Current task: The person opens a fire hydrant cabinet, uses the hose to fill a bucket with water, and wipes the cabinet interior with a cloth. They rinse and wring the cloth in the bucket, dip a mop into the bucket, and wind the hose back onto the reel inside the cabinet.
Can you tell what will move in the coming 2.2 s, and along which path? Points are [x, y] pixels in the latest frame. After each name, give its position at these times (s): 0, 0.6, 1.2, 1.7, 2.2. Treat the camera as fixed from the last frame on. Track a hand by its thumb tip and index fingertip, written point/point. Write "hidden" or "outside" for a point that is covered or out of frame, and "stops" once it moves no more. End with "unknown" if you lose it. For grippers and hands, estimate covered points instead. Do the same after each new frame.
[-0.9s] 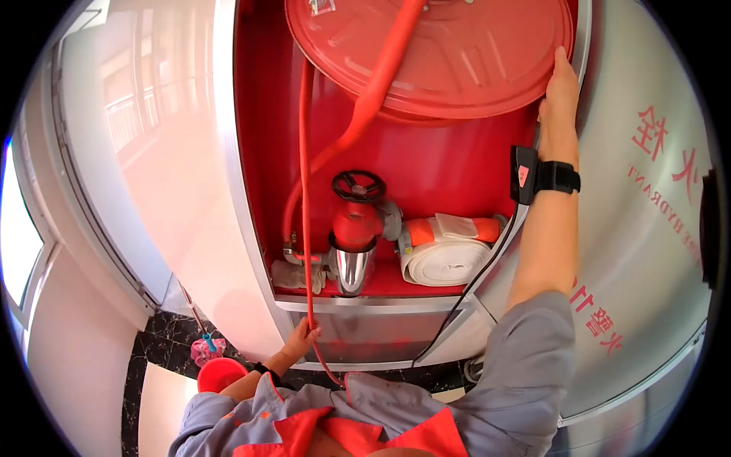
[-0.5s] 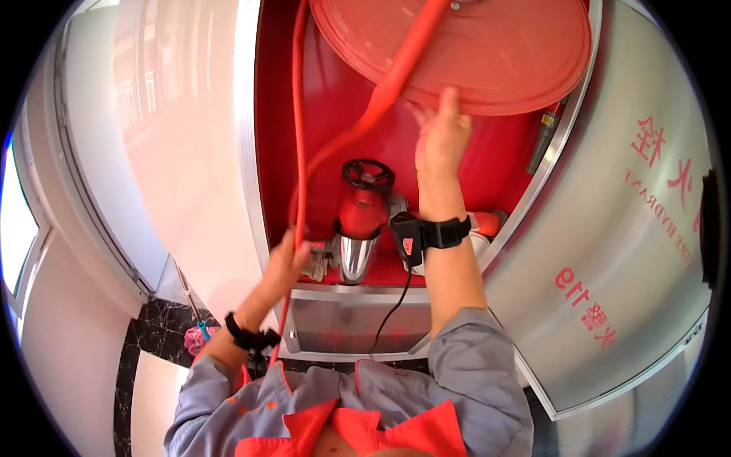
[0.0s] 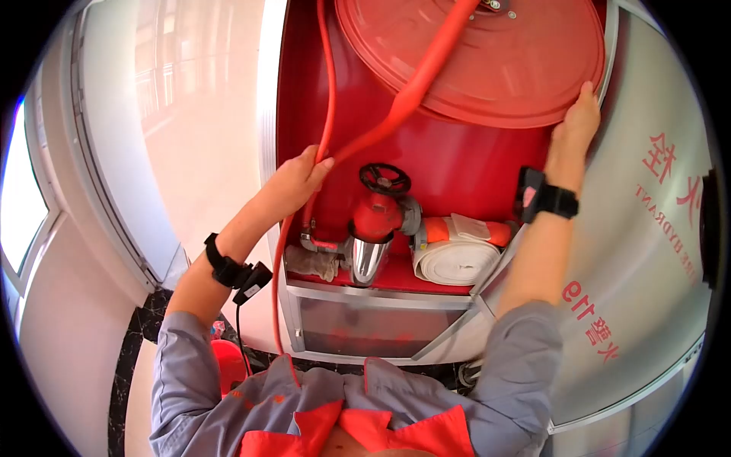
red hose reel: [471, 48] [474, 53] [475, 60] [476, 67] [478, 76]
thin red hose with nozzle: [318, 166] [320, 188] [309, 176] [306, 168] [308, 143]
left hand: [330, 160]/[320, 164] [351, 82]/[344, 92] [312, 281]/[308, 270] [316, 212]/[317, 208] [322, 113]/[314, 118]
right hand: [588, 83]/[580, 80] [574, 89]/[565, 84] [588, 103]/[575, 95] [516, 139]/[490, 134] [510, 110]/[493, 106]

